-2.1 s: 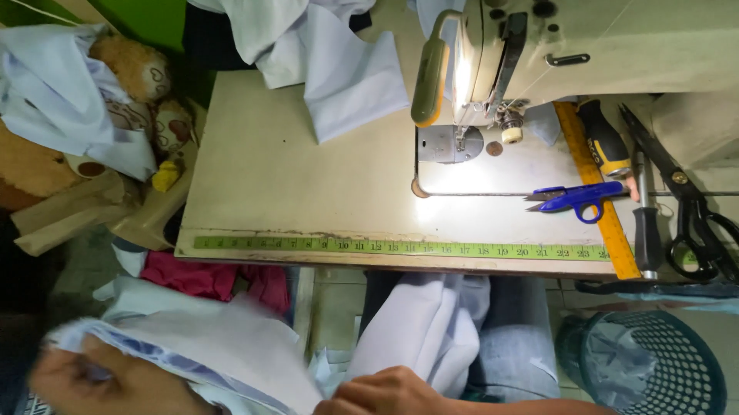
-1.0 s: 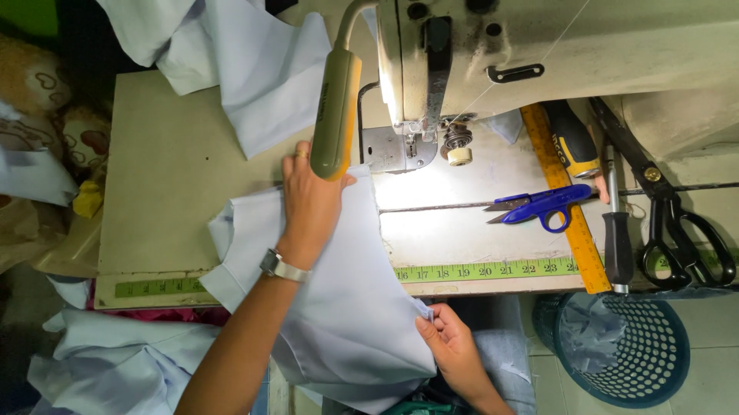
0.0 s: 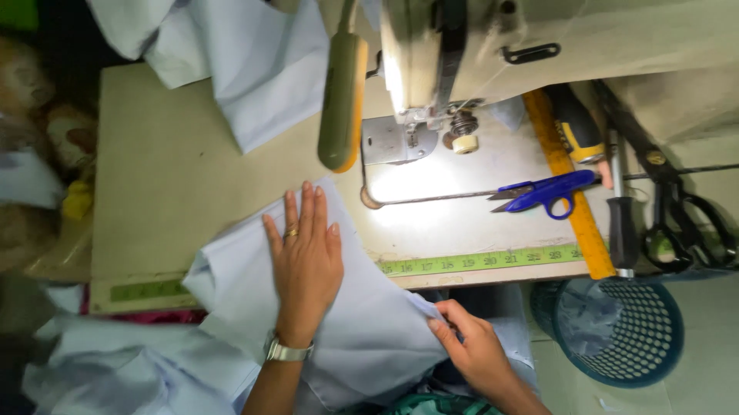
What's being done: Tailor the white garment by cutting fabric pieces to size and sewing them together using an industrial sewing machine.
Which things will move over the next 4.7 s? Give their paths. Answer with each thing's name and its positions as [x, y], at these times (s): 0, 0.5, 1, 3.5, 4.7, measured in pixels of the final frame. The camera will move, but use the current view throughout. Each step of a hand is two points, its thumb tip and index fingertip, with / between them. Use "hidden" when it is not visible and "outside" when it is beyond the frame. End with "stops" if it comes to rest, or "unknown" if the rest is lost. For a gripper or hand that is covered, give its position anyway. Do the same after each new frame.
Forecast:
white garment: [329, 311] [347, 295] [317, 307] [255, 259] [255, 258]
large black tailor's shears: [662, 175] [665, 176] [709, 262] [410, 300] [396, 286]
left hand: [332, 228]/[318, 191] [339, 225]/[325, 186] [333, 227]/[319, 191] [319, 221]/[303, 184] [320, 220]/[299, 182]
right hand: [436, 321]/[431, 318] [693, 205]/[709, 191] [710, 323]/[699, 332] [407, 352]/[426, 357] [390, 328]/[387, 330]

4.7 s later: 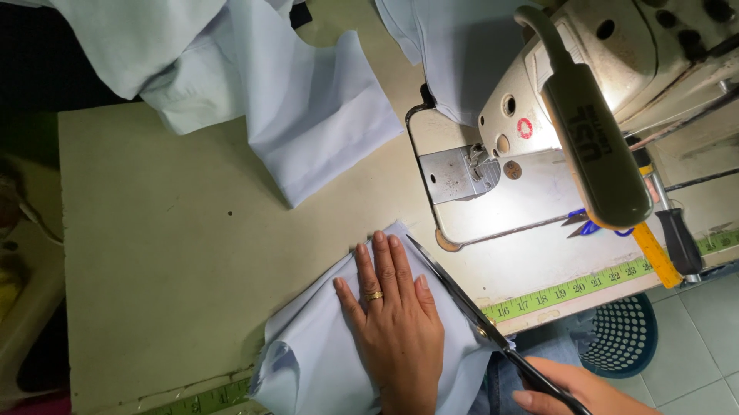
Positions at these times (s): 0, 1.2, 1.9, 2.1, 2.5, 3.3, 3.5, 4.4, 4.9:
white garment: [352, 340] [354, 346] [430, 347] [470, 348] [455, 364] [438, 374] [429, 374] outside outside
large black tailor's shears: [494, 337] [480, 324] [633, 366] [717, 213] [686, 186] stops
thin white fabric strip: hidden hidden hidden [609, 203] [609, 203] [523, 233] [696, 331] hidden hidden
left hand: [421, 278]/[392, 238] [428, 279]/[399, 237] [443, 284]/[418, 243] [454, 290]/[428, 247] [445, 288]/[421, 246] [407, 260]/[391, 239] [392, 263]/[377, 248] outside unknown
right hand: [511, 388]/[495, 391] [493, 367]/[505, 382] [639, 378]/[663, 392] [737, 267]/outside outside [475, 227]/[485, 222] [619, 316]/[605, 320] [545, 385]/[541, 377] outside

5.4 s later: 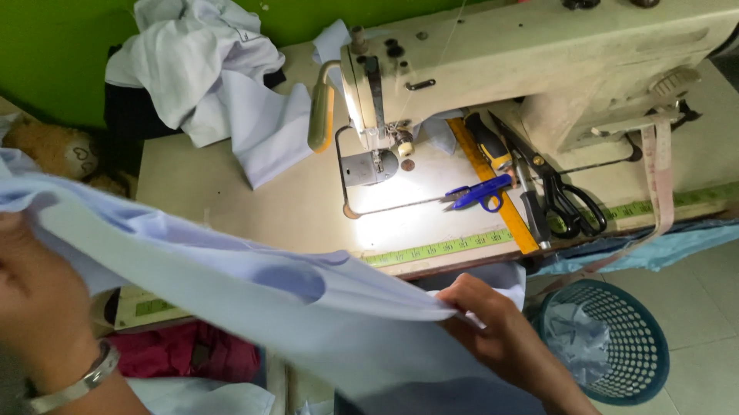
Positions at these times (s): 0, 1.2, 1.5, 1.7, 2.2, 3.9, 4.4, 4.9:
white garment: [289, 305] [286, 299] [333, 268] [345, 267] [334, 275] [256, 330] [299, 232] [294, 209]
right hand: [438, 307]/[439, 300] [481, 358]/[460, 319] [460, 282]/[460, 262] [422, 333]/[405, 295] [401, 327]/[402, 314] [276, 370]/[275, 359] [430, 265]/[427, 261] [404, 187]/[388, 174]

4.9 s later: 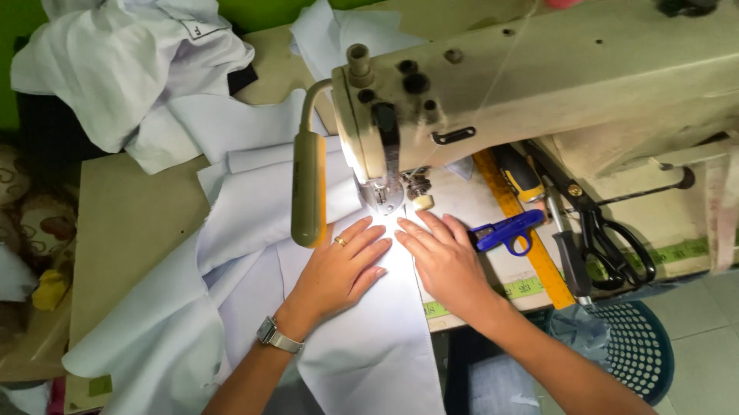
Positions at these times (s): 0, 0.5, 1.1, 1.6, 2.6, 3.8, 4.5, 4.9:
white garment: [277, 288] [281, 272] [271, 271] [269, 269] [267, 272] [273, 269] [271, 278] [271, 281]
left hand: [382, 267]/[388, 244] [376, 251]/[387, 223] [370, 246]/[381, 219] [370, 247]/[380, 221] [375, 247]/[382, 223] [376, 242]/[384, 217] [379, 251]/[388, 227] [378, 270]/[389, 242]
right hand: [417, 250]/[396, 234] [414, 233]/[394, 218] [407, 228]/[384, 214] [410, 231]/[387, 216] [653, 175]/[664, 154] [633, 191]/[630, 177] [676, 181]/[669, 161] unknown

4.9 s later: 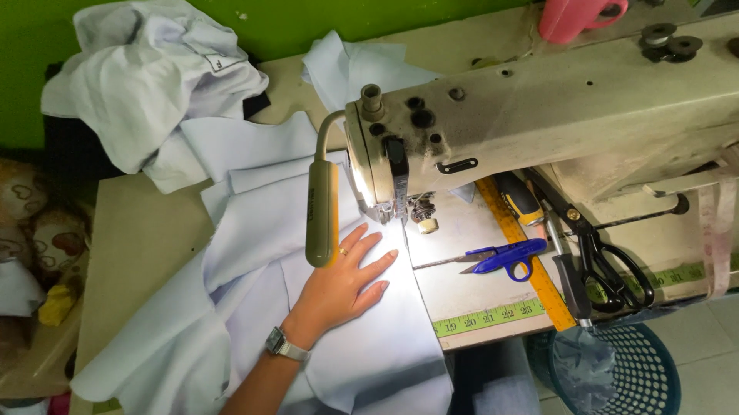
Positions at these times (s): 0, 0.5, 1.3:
white garment: [283, 294] [279, 333] [278, 350]
blue thread snips: [507, 256] [490, 250] [402, 358]
left hand: [385, 285]/[397, 258] [374, 302]/[382, 281] [379, 285]/[372, 289]

